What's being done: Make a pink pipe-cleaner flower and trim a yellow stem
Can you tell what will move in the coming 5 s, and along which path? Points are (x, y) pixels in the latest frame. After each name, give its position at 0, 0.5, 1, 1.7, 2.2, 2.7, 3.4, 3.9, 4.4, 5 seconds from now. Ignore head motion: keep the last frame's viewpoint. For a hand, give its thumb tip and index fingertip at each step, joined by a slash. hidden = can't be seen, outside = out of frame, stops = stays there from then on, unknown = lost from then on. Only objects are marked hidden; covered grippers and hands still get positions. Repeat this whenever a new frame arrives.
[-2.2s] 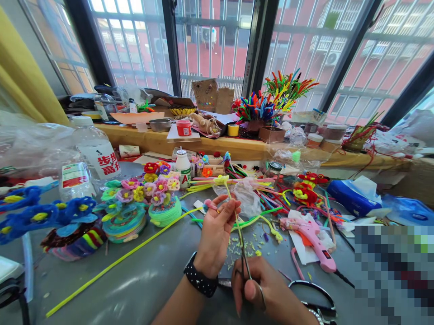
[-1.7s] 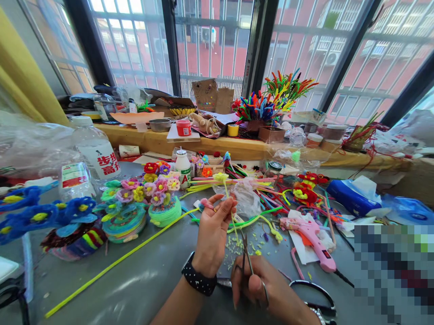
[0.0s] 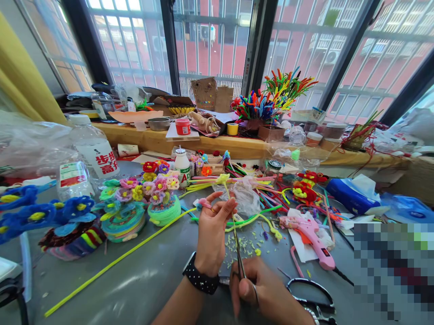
small metal scissors: (239, 259) (242, 259) (240, 259) (244, 258) (246, 254) stops
left hand: (233, 200)/(221, 193) (234, 200)/(222, 194) (232, 199)/(221, 195) (226, 197)/(217, 194) (223, 197)/(217, 193) (233, 200)/(227, 194) (227, 198)/(219, 193) (237, 202)/(229, 195) (233, 201)/(224, 194) (232, 200)/(223, 195)
right hand: (244, 284)/(237, 323) (240, 277)/(236, 317) (250, 287)/(233, 317) (241, 282)/(250, 313) (257, 278)/(239, 310) (266, 289)/outside (240, 277)/(250, 313) (260, 288)/(238, 319) (242, 277)/(247, 312) (242, 271)/(248, 313)

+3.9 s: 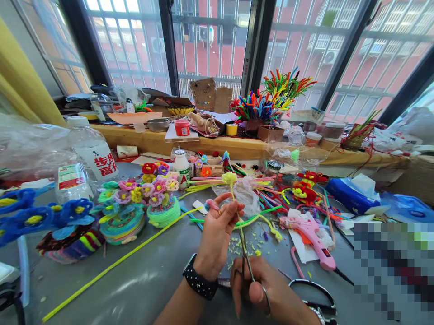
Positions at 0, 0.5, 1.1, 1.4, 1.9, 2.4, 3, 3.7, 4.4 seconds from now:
yellow pipe-cleaner flower with stem: (232, 190) (226, 190) (225, 190) (226, 190) (236, 192) (250, 190) (251, 190) (269, 201) (263, 202)
small metal scissors: (244, 256) (245, 256) (246, 255) (250, 252) (271, 239) (276, 235) (275, 232) (266, 229) (266, 231)
left hand: (236, 203)/(229, 197) (232, 202)/(223, 195) (231, 201)/(223, 196) (232, 201)/(223, 196) (241, 205)/(232, 197) (256, 215)/(254, 218) (258, 217)/(254, 224) (270, 240)/(261, 241) (269, 236)/(259, 240)
right hand: (260, 290)/(239, 322) (242, 279)/(248, 315) (242, 273)/(249, 316) (251, 270)/(248, 316) (248, 245)/(246, 257) (254, 237)/(251, 249) (268, 237)/(252, 262) (270, 260)/(253, 279) (260, 254)/(258, 282)

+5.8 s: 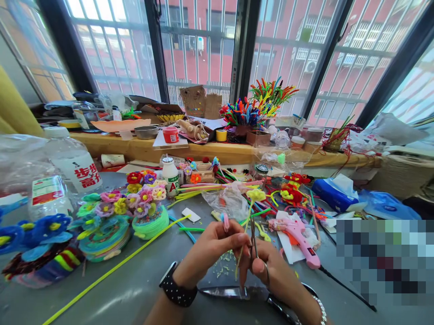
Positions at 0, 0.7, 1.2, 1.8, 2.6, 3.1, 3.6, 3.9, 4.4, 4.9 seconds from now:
yellow pipe-cleaner flower with stem: (252, 203) (253, 205) (253, 205) (250, 208) (248, 206) (253, 207) (252, 209) (249, 209) (254, 212) (246, 217)
left hand: (248, 235)/(246, 245) (250, 238)/(245, 249) (249, 236)/(244, 247) (251, 240)/(244, 251) (248, 239)/(243, 248) (250, 246)/(245, 253) (247, 248)/(243, 255) (248, 247)/(242, 252) (248, 251)/(240, 256) (245, 256)/(234, 260)
right hand: (258, 264)/(240, 287) (254, 271)/(243, 290) (253, 266)/(244, 293) (254, 267)/(247, 293) (247, 259)/(248, 291) (251, 272)/(243, 287) (252, 270)/(243, 290) (254, 269)/(245, 293) (257, 268)/(249, 288) (248, 268)/(259, 286)

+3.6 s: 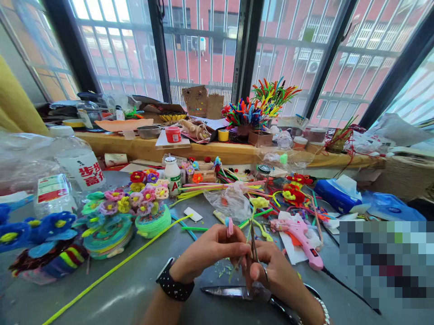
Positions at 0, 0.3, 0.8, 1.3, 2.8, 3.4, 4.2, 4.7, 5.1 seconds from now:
yellow pipe-cleaner flower with stem: (255, 209) (252, 209) (257, 212) (249, 217) (242, 213) (239, 210) (236, 211) stops
small metal scissors: (253, 244) (253, 244) (255, 243) (253, 247) (246, 247) (239, 251) stops
left hand: (251, 248)/(246, 255) (251, 247)/(245, 252) (251, 251)/(243, 256) (248, 256)/(237, 260) (239, 255)/(226, 253) (245, 256)/(232, 251) (246, 251)/(232, 252) stops
right hand: (256, 271)/(246, 290) (257, 269)/(248, 293) (260, 269)/(252, 289) (252, 268)/(262, 287) (258, 283)/(233, 296) (244, 282)/(234, 305) (232, 276)/(233, 305) (239, 277)/(238, 306) (238, 272)/(240, 310)

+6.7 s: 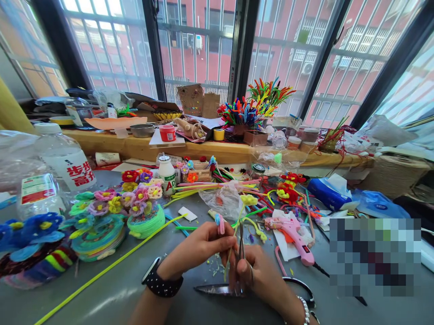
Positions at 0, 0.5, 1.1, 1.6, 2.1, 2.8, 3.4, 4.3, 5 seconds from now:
yellow pipe-cleaner flower with stem: (245, 209) (247, 211) (242, 213) (241, 211) (239, 210) (230, 209) (235, 209) stops
left hand: (239, 241)/(235, 250) (242, 246)/(239, 259) (243, 251)/(232, 255) (244, 255)/(231, 253) (242, 246)/(232, 249) (242, 249)/(230, 252) (243, 250)/(231, 254) (241, 246)/(229, 249) (239, 249)/(229, 255)
right hand: (243, 263)/(234, 296) (245, 269)/(236, 295) (244, 263)/(233, 298) (244, 270)/(231, 299) (237, 261)/(242, 298) (232, 266)/(236, 300) (235, 264)/(242, 296) (234, 272)/(236, 297) (235, 266)/(238, 299)

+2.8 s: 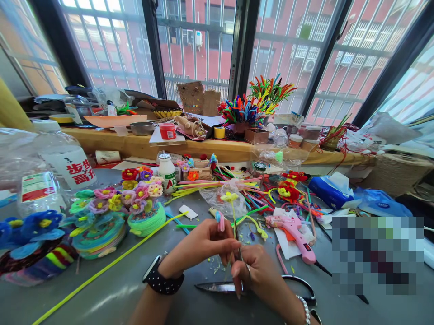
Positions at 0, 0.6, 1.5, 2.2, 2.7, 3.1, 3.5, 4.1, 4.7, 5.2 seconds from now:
yellow pipe-cleaner flower with stem: (231, 207) (236, 208) (236, 208) (234, 209) (238, 215) (239, 216) stops
small metal scissors: (239, 246) (241, 245) (238, 248) (239, 246) (244, 247) (248, 244) (245, 240) (245, 243) stops
left hand: (243, 248)/(231, 250) (244, 248)/(232, 252) (242, 244)/(230, 247) (240, 248)/(230, 253) (239, 256)/(224, 259) (234, 257)/(219, 259) (235, 251)/(222, 256) (241, 256)/(229, 262) (241, 250)/(231, 257) (242, 256)/(232, 263)
right hand: (233, 264)/(237, 298) (236, 262)/(244, 294) (235, 271)/(238, 295) (236, 264)/(239, 297) (244, 267)/(246, 298) (242, 255)/(258, 291) (250, 258)/(236, 288) (246, 259)/(234, 292) (244, 257)/(234, 291) (241, 265)/(230, 287)

